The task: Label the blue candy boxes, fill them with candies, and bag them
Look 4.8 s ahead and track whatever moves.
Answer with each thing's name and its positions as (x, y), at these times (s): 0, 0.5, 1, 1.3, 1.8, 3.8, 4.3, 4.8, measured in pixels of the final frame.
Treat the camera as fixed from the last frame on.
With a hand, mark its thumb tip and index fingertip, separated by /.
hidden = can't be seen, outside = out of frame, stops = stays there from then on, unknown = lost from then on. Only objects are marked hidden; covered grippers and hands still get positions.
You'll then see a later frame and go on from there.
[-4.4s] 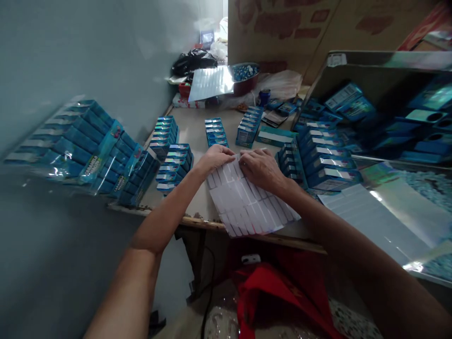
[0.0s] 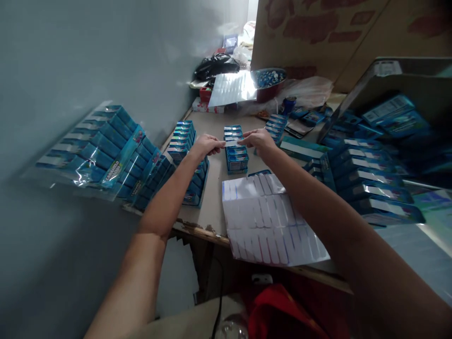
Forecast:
white label backing sheet: (270, 219) (270, 219) (270, 219) (270, 215) (270, 222) (265, 218) (265, 218) (271, 209)
small silver label strip: (232, 143) (231, 151) (239, 151) (239, 151) (239, 151) hidden hidden hidden
left hand: (231, 146)/(222, 150) (226, 153)/(222, 155) (228, 160)/(225, 160) (261, 169)/(254, 158) (264, 186)/(257, 171) (221, 158)/(221, 157) (226, 162)/(225, 164) (229, 171)/(225, 170)
right hand: (235, 143)/(242, 137) (233, 144)/(238, 144) (247, 146)/(250, 140) (284, 161)/(281, 154) (272, 177)/(264, 173) unknown

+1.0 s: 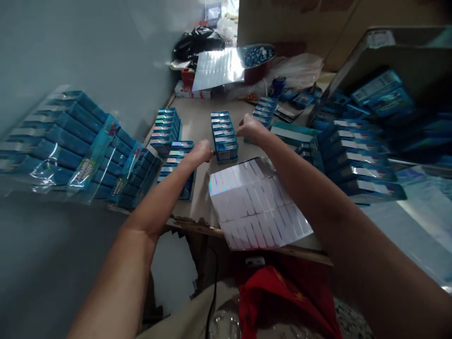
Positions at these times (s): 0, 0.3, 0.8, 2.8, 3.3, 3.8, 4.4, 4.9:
white label backing sheet: (256, 205) (260, 202) (261, 208) (256, 205) (256, 205) (261, 196) outside (443, 139)
left hand: (215, 149)/(213, 149) (250, 157)/(242, 145) (254, 174)/(246, 159) (207, 148)/(208, 146) (213, 151)/(213, 153) (217, 161)/(213, 160) (227, 182)/(220, 181) (235, 195)/(232, 198)
right hand: (235, 133)/(237, 126) (272, 147)/(269, 139) (261, 164)/(253, 160) unknown

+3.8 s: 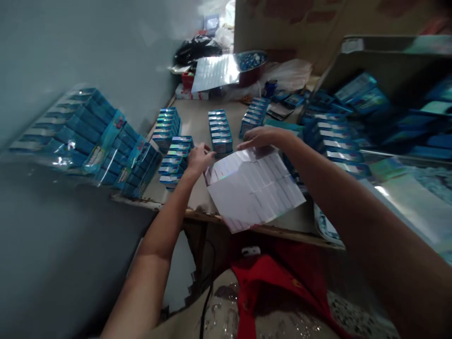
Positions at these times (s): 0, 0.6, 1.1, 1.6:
white label backing sheet: (254, 188) (406, 45) (404, 132) (403, 176)
left hand: (214, 156)/(210, 155) (222, 171)/(215, 171) (230, 185)/(227, 188) (225, 186)/(222, 186)
right hand: (237, 152)/(244, 145) outside unknown

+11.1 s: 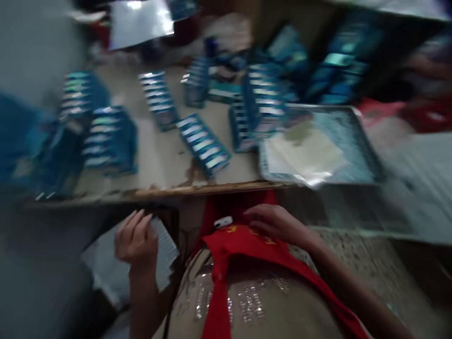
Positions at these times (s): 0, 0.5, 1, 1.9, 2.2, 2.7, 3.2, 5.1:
display tray of six blue candy boxes: (203, 144) (203, 144) (203, 144) (198, 132) (196, 132) (207, 161) (207, 194) (201, 185)
clear plastic bag: hidden hidden hidden hidden hidden hidden (212, 65) (190, 135)
left hand: (150, 220)/(158, 212) (266, 177)/(275, 176) (221, 174)/(202, 156) (213, 159)/(177, 148) (204, 162)/(165, 140) (191, 175)/(183, 180) (215, 222)/(202, 202) (176, 163)/(178, 164)
right hand: (253, 224)/(245, 219) (350, 165)/(344, 165) (289, 168)/(291, 168) (287, 165)/(286, 156) (291, 167)/(284, 165) (302, 180)/(295, 181) (227, 114)/(221, 120) (211, 158)/(212, 164)

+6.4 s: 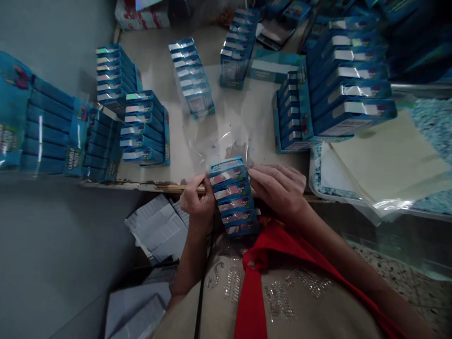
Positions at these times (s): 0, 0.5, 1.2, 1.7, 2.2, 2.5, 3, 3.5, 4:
display tray of six blue candy boxes: (234, 198) (233, 198) (235, 195) (232, 196) (253, 199) (251, 200) (247, 201) (250, 196) (249, 176)
clear plastic bag: (220, 134) (216, 130) (217, 133) (218, 130) (248, 132) (247, 136) (243, 146) (251, 185) (250, 174)
left hand: (206, 179)/(204, 181) (205, 182)/(200, 183) (209, 180)/(211, 181) (208, 180)/(212, 183) (228, 175)/(226, 177) (228, 172)/(227, 174) (226, 185)/(227, 187) (242, 240)/(242, 245) (242, 214)/(241, 207)
right hand: (249, 181)/(240, 179) (247, 173)/(243, 174) (245, 164)/(242, 165) (247, 167)/(246, 171) (274, 171)/(272, 177) (272, 167)/(273, 173) (268, 187)/(268, 191) (285, 242)/(286, 238) (263, 221)/(260, 192)

